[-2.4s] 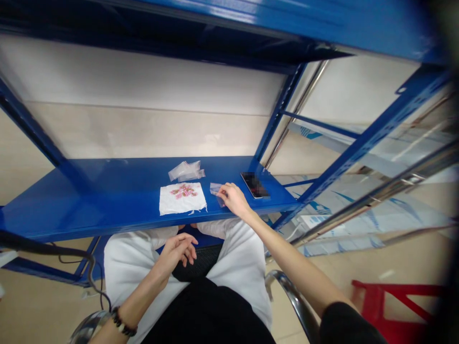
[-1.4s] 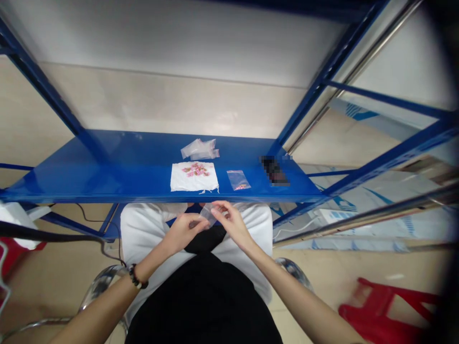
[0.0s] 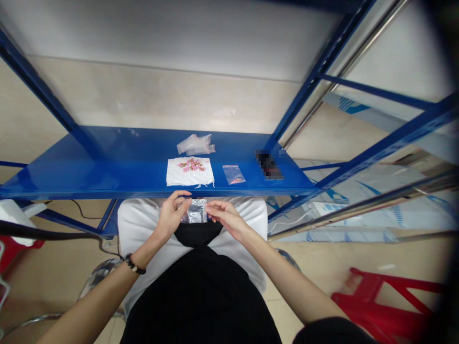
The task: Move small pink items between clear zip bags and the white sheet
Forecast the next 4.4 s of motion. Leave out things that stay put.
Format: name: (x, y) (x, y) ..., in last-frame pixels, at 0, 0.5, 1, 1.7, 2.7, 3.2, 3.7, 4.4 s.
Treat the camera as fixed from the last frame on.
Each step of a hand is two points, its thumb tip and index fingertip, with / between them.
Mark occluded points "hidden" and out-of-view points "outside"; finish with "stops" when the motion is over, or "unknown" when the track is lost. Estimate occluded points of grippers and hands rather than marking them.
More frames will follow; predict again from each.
clear zip bag: (196, 211) (204, 212) (203, 219) stops
left hand: (193, 200)/(192, 195) (201, 212)/(201, 214) (205, 217)/(204, 219) stops
right hand: (206, 209)/(205, 207) (206, 210)/(206, 210) (201, 213)/(202, 216) (202, 212)/(202, 213) (201, 221)/(208, 216) (202, 222)/(208, 219) (201, 212)/(203, 212) (201, 218)/(202, 223)

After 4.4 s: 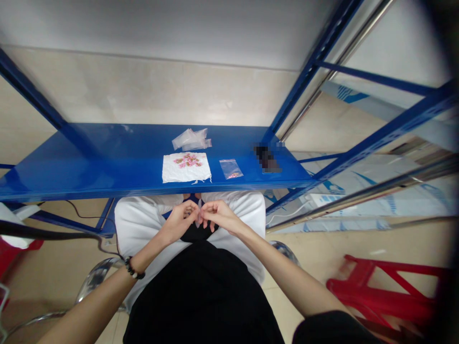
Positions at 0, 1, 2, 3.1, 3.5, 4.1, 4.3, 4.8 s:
clear zip bag: (199, 215) (199, 215) (201, 207) (199, 198) (200, 199) (201, 205) (202, 207) (201, 213)
small bunch of pink items: hidden hidden hidden (214, 201) (216, 202) (210, 211) (211, 213) (204, 220)
left hand: (202, 210)/(201, 213) (200, 210)/(198, 217) (198, 219)/(197, 227) (189, 196)/(189, 202) (189, 198)/(191, 203) (193, 203)/(193, 209) (196, 206)/(195, 210) (196, 208)/(199, 206)
right hand: (199, 214)/(199, 219) (201, 215)/(203, 219) (208, 209)/(201, 201) (208, 208)/(204, 191) (227, 188)/(219, 183) (224, 197)/(211, 193) (220, 200)/(210, 197) (212, 205)/(206, 206)

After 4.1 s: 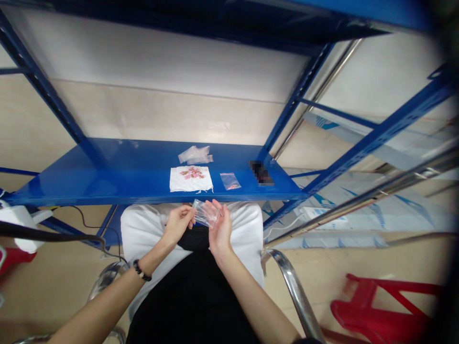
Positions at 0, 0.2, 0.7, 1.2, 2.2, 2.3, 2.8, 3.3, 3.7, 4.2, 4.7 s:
clear zip bag: (204, 212) (206, 214) (204, 220) (204, 223) (203, 217) (202, 212) (187, 199) (188, 199) stops
small bunch of pink items: (213, 217) (214, 220) (206, 227) (206, 232) (207, 232) hidden hidden hidden hidden hidden hidden
left hand: (198, 209)/(197, 215) (200, 212)/(199, 217) (200, 214)/(202, 214) (200, 215)/(204, 212) (199, 211)/(202, 208) (195, 207)/(198, 205) (181, 200)/(181, 196) (182, 197)/(183, 195) stops
right hand: (225, 205)/(214, 201) (221, 208)/(212, 205) (213, 214)/(208, 214) (211, 216)/(207, 214) (210, 215)/(208, 223) (210, 213)/(211, 228) (203, 162)/(211, 171) (203, 150)/(205, 160) (205, 148)/(206, 160) (205, 148)/(203, 161) (205, 146)/(202, 159)

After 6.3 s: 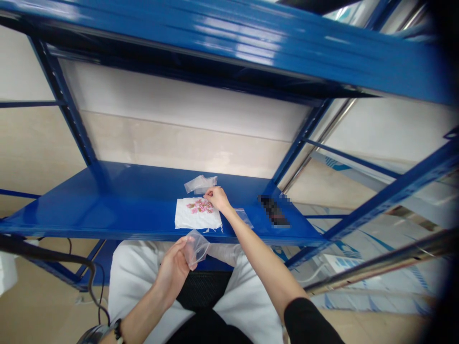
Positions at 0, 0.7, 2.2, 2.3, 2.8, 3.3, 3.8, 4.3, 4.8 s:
clear zip bag: (196, 247) (197, 250) (216, 248) (216, 248) (210, 257) (208, 269) (205, 272) (203, 272) (209, 267)
small bunch of pink items: (207, 198) (200, 207) (210, 208) hidden hidden hidden hidden hidden hidden
left hand: (190, 239)/(192, 238) (191, 241)/(194, 240) (203, 251)/(202, 253) (203, 251)/(203, 252) (199, 248)/(198, 255) (205, 254)/(204, 249) (208, 258)/(206, 265) (201, 253)/(199, 251) (210, 262)/(209, 270)
right hand: (205, 196)/(205, 197) (202, 213)/(200, 213) (227, 248)/(224, 250) (227, 248)/(224, 250) (224, 250)/(223, 262) (218, 258)/(217, 265) (216, 263)/(214, 270) (213, 263)/(214, 269) (213, 270)/(212, 272)

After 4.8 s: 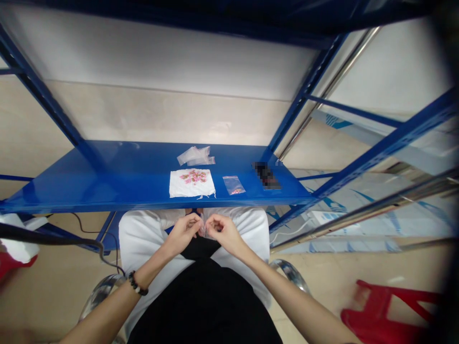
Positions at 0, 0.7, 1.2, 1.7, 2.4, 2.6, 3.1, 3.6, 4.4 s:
clear zip bag: (203, 226) (198, 156) (186, 157) stops
clear zip bag: (233, 184) (233, 184) (233, 184) (235, 184) (210, 222) (207, 216) (202, 217) (203, 220) (203, 225)
left hand: (204, 221)/(204, 228) (199, 226)/(207, 222) (200, 231)/(212, 220) (200, 234)/(213, 224) (204, 220)/(202, 222) (201, 215)/(198, 220) (198, 213)/(195, 212) (195, 214)/(193, 208) (206, 220)/(205, 228)
right hand: (207, 228)/(206, 229) (210, 160)/(209, 161) (211, 138)/(208, 141) (231, 182)/(234, 176) (212, 212)/(215, 215) (216, 208)/(214, 213) (211, 213)/(209, 215) (209, 216)/(209, 219) (203, 226)/(203, 227)

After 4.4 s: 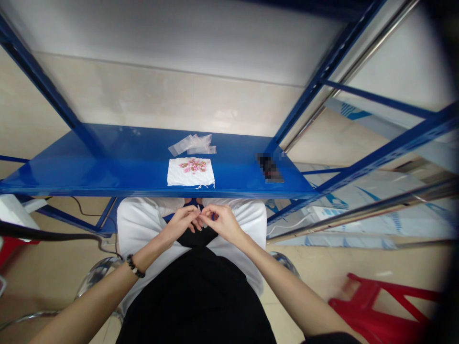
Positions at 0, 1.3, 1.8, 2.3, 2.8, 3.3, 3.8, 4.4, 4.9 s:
left hand: (203, 210)/(203, 218) (203, 210)/(205, 219) (204, 212)/(201, 221) (200, 208)/(201, 217) (203, 216)/(199, 222) (205, 218)/(201, 228) (204, 219)/(199, 228) (205, 216)/(201, 226) (196, 220)/(195, 226)

